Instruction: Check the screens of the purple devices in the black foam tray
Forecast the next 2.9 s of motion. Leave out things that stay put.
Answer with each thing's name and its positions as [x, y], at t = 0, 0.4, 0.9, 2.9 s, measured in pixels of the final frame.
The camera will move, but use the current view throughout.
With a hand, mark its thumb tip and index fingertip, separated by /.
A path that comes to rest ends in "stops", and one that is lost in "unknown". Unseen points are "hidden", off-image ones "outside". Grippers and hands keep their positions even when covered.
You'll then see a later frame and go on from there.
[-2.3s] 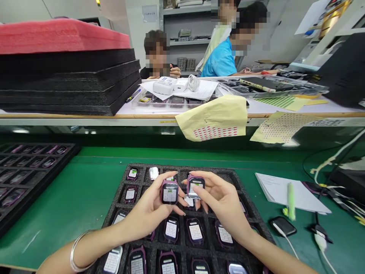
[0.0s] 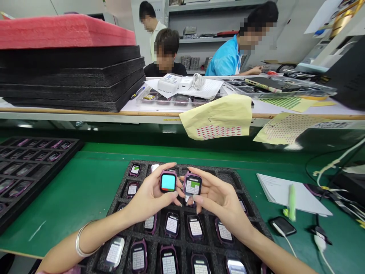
purple smartwatch: [168, 181] [170, 182] [194, 188] hidden
purple smartwatch: [192, 185] [194, 184] [230, 178] [230, 182]
purple smartwatch: [242, 205] [242, 205] [242, 205] [203, 179]
left hand: [180, 191]/[178, 164] [183, 198]/[177, 162] [202, 201]/[207, 176] unknown
right hand: [194, 193]/[189, 167] [194, 193]/[189, 166] [229, 188]/[227, 171] [205, 199]/[198, 162]

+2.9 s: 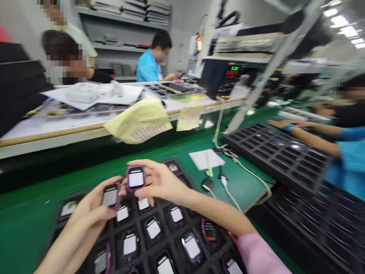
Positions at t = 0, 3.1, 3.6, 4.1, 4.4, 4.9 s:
purple smartwatch: hidden hidden hidden outside [92, 208] [98, 211]
purple smartwatch: [136, 178] hidden hidden [126, 192] [127, 193] [131, 192]

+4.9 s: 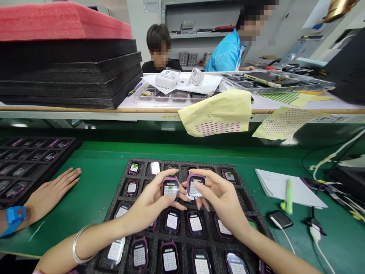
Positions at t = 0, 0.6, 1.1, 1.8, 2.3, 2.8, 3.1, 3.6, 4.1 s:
purple smartwatch: [171, 189] [167, 185] [167, 186] [166, 183] [177, 188] [208, 195] stops
purple smartwatch: [196, 186] [193, 184] [194, 187] [192, 186] [230, 195] [237, 199] stops
purple smartwatch: [169, 194] [169, 194] [169, 194] [169, 194] [169, 194] [169, 194] [169, 194] [169, 193] [170, 177]
purple smartwatch: [189, 195] [189, 195] [189, 195] [189, 195] [189, 195] [189, 195] [189, 195] [189, 193] [196, 176]
left hand: [177, 193]/[180, 170] [178, 198]/[176, 165] [177, 191]/[178, 168] [177, 196]/[175, 165] [189, 203]/[185, 168] [218, 211]/[216, 191] [172, 200]/[177, 193] [167, 199]/[171, 188] [176, 191]/[175, 166]
right hand: [194, 181]/[189, 171] [191, 189]/[188, 166] [194, 182]/[188, 171] [188, 197]/[186, 169] [232, 207]/[226, 182] [246, 207]/[237, 186] [215, 201]/[207, 192] [191, 201]/[188, 187] [190, 184]/[191, 162]

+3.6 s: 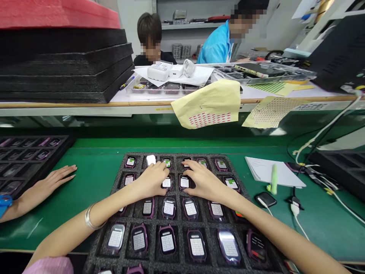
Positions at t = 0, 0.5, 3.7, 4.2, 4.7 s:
purple smartwatch: [166, 183] [165, 164] hidden hidden [138, 180]
purple smartwatch: [185, 182] [190, 162] hidden hidden [190, 174]
left hand: [164, 188]/[167, 177] [171, 177]/[170, 154] unknown
right hand: [187, 188]/[184, 176] [185, 171]/[186, 151] unknown

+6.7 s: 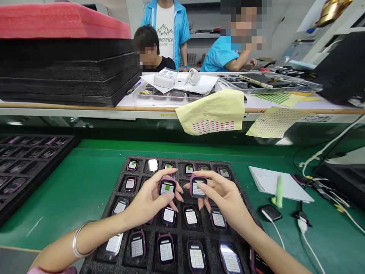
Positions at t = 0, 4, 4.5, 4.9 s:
purple smartwatch: [130, 183] [130, 183] [138, 163] [140, 156]
purple smartwatch with red-marked screen: [143, 188] [143, 188] [156, 183] [168, 178]
left hand: [177, 191]/[178, 169] [134, 172]/[134, 166] [137, 169]/[136, 162] [137, 174]/[136, 152]
right hand: [198, 182]/[192, 173] [160, 173]/[155, 168] unknown

